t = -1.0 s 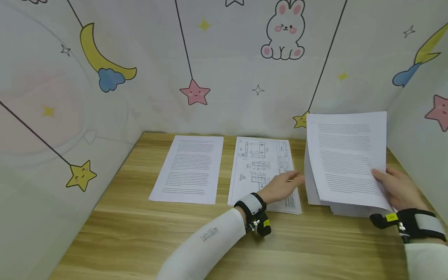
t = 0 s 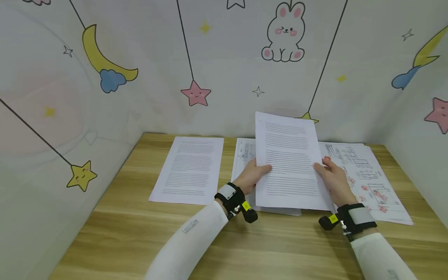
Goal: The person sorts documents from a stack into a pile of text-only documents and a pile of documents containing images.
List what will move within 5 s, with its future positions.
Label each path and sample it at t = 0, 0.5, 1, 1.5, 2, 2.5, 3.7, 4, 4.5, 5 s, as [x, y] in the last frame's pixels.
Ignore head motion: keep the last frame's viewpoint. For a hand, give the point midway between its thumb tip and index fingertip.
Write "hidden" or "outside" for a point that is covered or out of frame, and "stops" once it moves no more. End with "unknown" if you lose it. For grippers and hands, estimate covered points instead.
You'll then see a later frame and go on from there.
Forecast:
text-only printed document: [290, 162] [268, 157] [253, 160] [235, 159] [211, 158] [194, 164] [194, 170] [188, 169] stops
left hand: [268, 161] [246, 159] [233, 162] [214, 159] [192, 157] [175, 161] [168, 164] [184, 156] [211, 153] [238, 167]
right hand: [312, 159] [289, 152] [269, 157] [251, 158] [228, 163] [211, 171] [212, 183] [225, 170] [268, 159] [308, 159]

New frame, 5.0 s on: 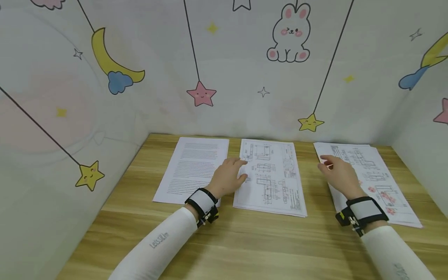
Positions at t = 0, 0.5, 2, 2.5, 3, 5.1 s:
technical drawing with red stamps: [365, 180] [365, 180] [365, 180] [365, 180] [356, 178] [351, 179]
left hand: [243, 168] [274, 181] [332, 220] [332, 220] [330, 219] [321, 179]
right hand: [313, 160] [345, 169] unknown

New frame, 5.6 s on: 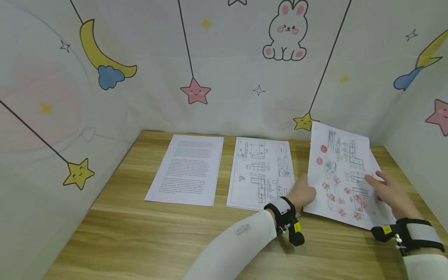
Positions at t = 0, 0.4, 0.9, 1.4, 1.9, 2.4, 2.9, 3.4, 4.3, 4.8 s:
technical drawing with red stamps: [343, 175] [326, 164] [293, 159] [269, 161] [265, 167] [263, 173] stops
left hand: [306, 183] [290, 172] [263, 161] [239, 164] [233, 169] [234, 178] [233, 180] [235, 178] [272, 178] [304, 200]
right hand: [367, 173] [338, 166] [309, 158] [284, 161] [281, 169] [280, 172] [283, 179] [289, 176] [325, 176] [352, 179]

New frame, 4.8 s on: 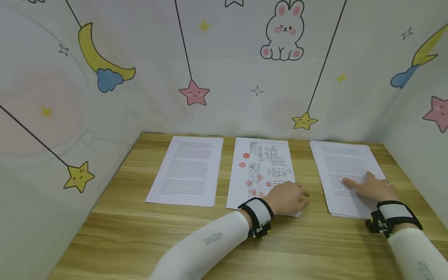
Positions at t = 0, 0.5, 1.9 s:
left hand: [304, 199] [329, 222] [321, 222]
right hand: [351, 177] [358, 181] [365, 179]

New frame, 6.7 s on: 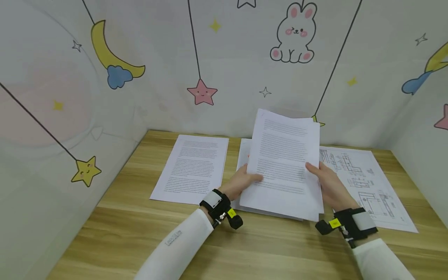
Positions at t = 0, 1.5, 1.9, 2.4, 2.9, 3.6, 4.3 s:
text-only printed document: [283, 165] [212, 156] [197, 161] [192, 165] [191, 169] stops
left hand: [259, 171] [189, 160] [176, 162] [170, 166] [167, 168] [200, 155] [244, 162]

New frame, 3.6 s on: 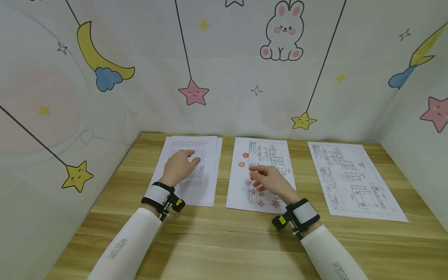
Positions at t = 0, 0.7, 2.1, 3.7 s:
left hand: [194, 155] [238, 161] [301, 202] unknown
right hand: [246, 171] [308, 157] [356, 184] [371, 183]

